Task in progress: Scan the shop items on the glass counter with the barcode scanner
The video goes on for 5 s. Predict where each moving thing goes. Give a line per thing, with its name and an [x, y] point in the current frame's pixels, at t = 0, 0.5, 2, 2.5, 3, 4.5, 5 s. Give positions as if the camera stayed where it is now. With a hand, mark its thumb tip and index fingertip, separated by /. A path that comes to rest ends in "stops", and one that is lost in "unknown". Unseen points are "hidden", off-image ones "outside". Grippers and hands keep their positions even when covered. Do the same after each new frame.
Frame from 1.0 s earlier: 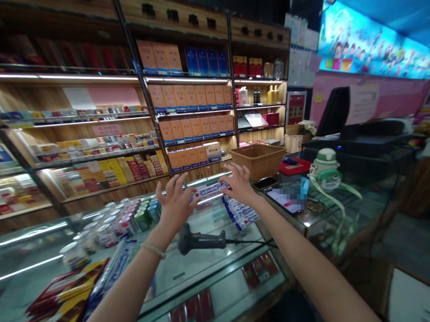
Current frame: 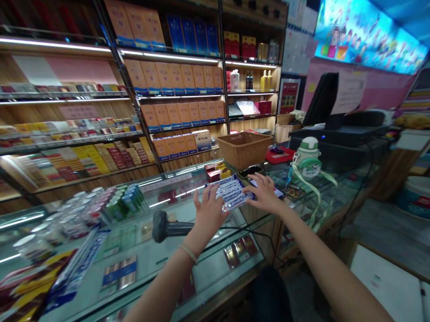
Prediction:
left hand: [225, 210]/[223, 206] [226, 212]/[226, 208] [229, 208]/[226, 193] [213, 206]/[209, 193] [172, 218]/[168, 204] [67, 284]/[64, 267] [73, 297]/[76, 284]
right hand: [246, 200]/[244, 193] [249, 202]/[246, 197] [240, 203]/[236, 188] [227, 202]/[223, 188] [195, 210]/[193, 195] [105, 257]/[102, 237] [94, 272]/[92, 255]

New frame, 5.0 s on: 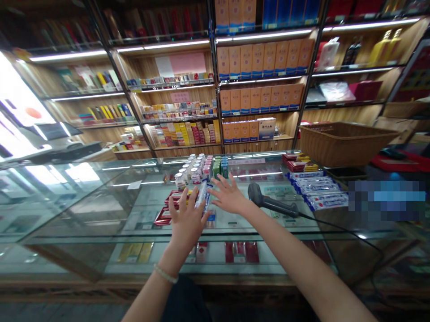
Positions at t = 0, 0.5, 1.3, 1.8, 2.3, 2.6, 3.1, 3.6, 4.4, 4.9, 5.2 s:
blue and white candy stick pack: [203, 194] [203, 194] [224, 202] [224, 197] [239, 179] [251, 171] [261, 160] [260, 163] [261, 166] stops
left hand: [207, 211]/[207, 204] [210, 212]/[211, 210] [215, 209]/[213, 202] [213, 203]/[212, 203] [226, 186]/[225, 184] [236, 178]/[235, 175] [244, 165]/[245, 161] [244, 168]/[243, 165] [246, 169]/[244, 169] [244, 169]/[243, 169] [251, 175]/[251, 165]
right hand: [211, 202]/[208, 191] [217, 201]/[214, 190] [235, 202]/[232, 195] [234, 195]/[231, 191] [248, 179]/[247, 175] [258, 175]/[257, 169] [266, 165]/[265, 160] [265, 168]/[265, 164] [267, 168]/[266, 167] [266, 168]/[266, 171] [266, 167]/[264, 173]

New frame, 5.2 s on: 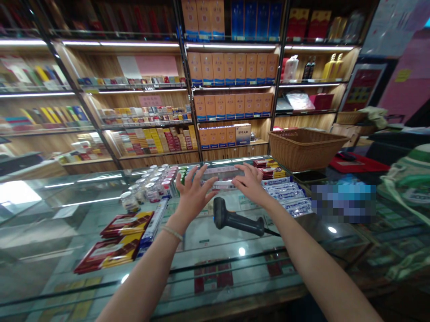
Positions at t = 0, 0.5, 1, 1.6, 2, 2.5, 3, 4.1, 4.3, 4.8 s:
blue and white candy stick pack: [224, 185] [225, 185] [222, 185] [221, 184] [221, 184] [218, 182] [214, 179] stops
left hand: [216, 191]/[216, 180] [214, 190]/[212, 184] [212, 190]/[211, 184] [209, 190]/[209, 184] [208, 190]/[207, 184] [205, 189]/[204, 183] [201, 186]/[200, 181] [203, 187]/[202, 181] stops
right hand: [233, 181]/[232, 187] [229, 185]/[230, 177] [231, 187]/[230, 180] [226, 227]/[230, 201] [227, 225]/[230, 213] [229, 224]/[231, 209] [231, 223]/[232, 214] [224, 226]/[227, 213] [224, 228]/[227, 211] [226, 187]/[221, 176]

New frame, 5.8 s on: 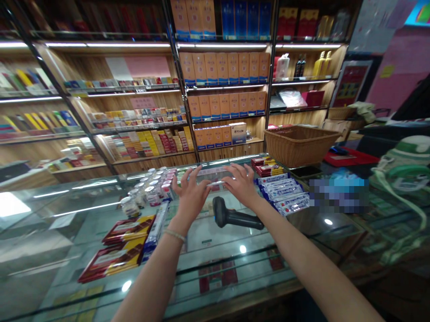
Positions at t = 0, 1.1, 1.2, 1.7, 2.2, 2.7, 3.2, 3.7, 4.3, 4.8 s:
blue and white candy stick pack: [216, 185] [220, 182] [221, 181] [230, 172] [267, 177] [300, 197] [301, 201] [301, 201] [300, 203] [299, 213]
left hand: [211, 186]/[210, 185] [208, 186]/[206, 181] [209, 186]/[207, 181] [220, 179]/[218, 171] [256, 186]/[254, 180] [288, 202]/[287, 195] [287, 208]/[290, 202] [288, 210]/[290, 203] [288, 211]/[288, 203] [292, 212]/[290, 199]
right hand: [224, 184]/[222, 182] [232, 183]/[232, 177] [232, 183]/[233, 177] [243, 173]/[244, 166] [279, 177]/[280, 169] [309, 192]/[309, 185] [310, 201]/[310, 194] [312, 201]/[309, 193] [310, 203]/[307, 194] [306, 204]/[301, 188]

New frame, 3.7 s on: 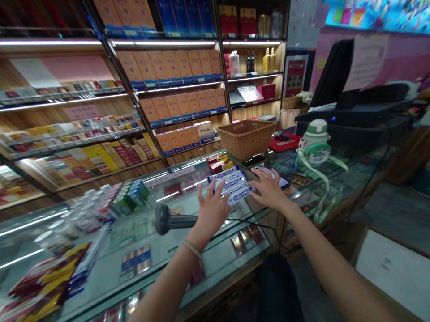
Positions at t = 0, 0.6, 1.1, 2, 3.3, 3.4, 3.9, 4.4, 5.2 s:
blue and white candy stick pack: [240, 195] [239, 197] [239, 206] stops
blue and white candy stick pack: hidden hidden hidden [85, 266] [85, 266] [85, 266] [85, 266] [90, 264] [106, 243]
left hand: [228, 206]/[230, 199] [228, 207]/[229, 199] [231, 207]/[229, 196] [196, 209]/[193, 195] [76, 264]/[71, 248] [74, 268]/[68, 253] [89, 282]/[82, 272] [90, 285]/[89, 273] [91, 257]/[94, 259]
right hand: [251, 192]/[249, 185] [250, 194]/[247, 187] [245, 196]/[241, 183] [211, 201]/[206, 186] [113, 241]/[103, 225] [109, 246]/[99, 230] [114, 249]/[96, 243] [112, 242]/[109, 243] [126, 226]/[126, 223]

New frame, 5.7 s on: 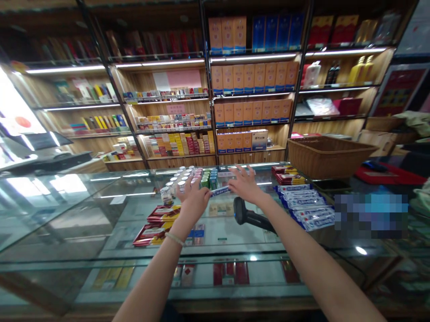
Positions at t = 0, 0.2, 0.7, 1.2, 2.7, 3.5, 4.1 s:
blue and white candy stick pack: [220, 191] [228, 186] [237, 180] [240, 184] [238, 179] [239, 182] [238, 183]
left hand: [209, 192]/[209, 195] [217, 186]/[216, 189] [226, 178]/[227, 181] [230, 186]/[230, 188] [231, 181]/[228, 171] [227, 182]/[225, 183] [230, 187]/[229, 181]
right hand: [229, 186]/[229, 186] [236, 182]/[237, 184] [247, 178]/[246, 180] [248, 180]/[248, 180] stops

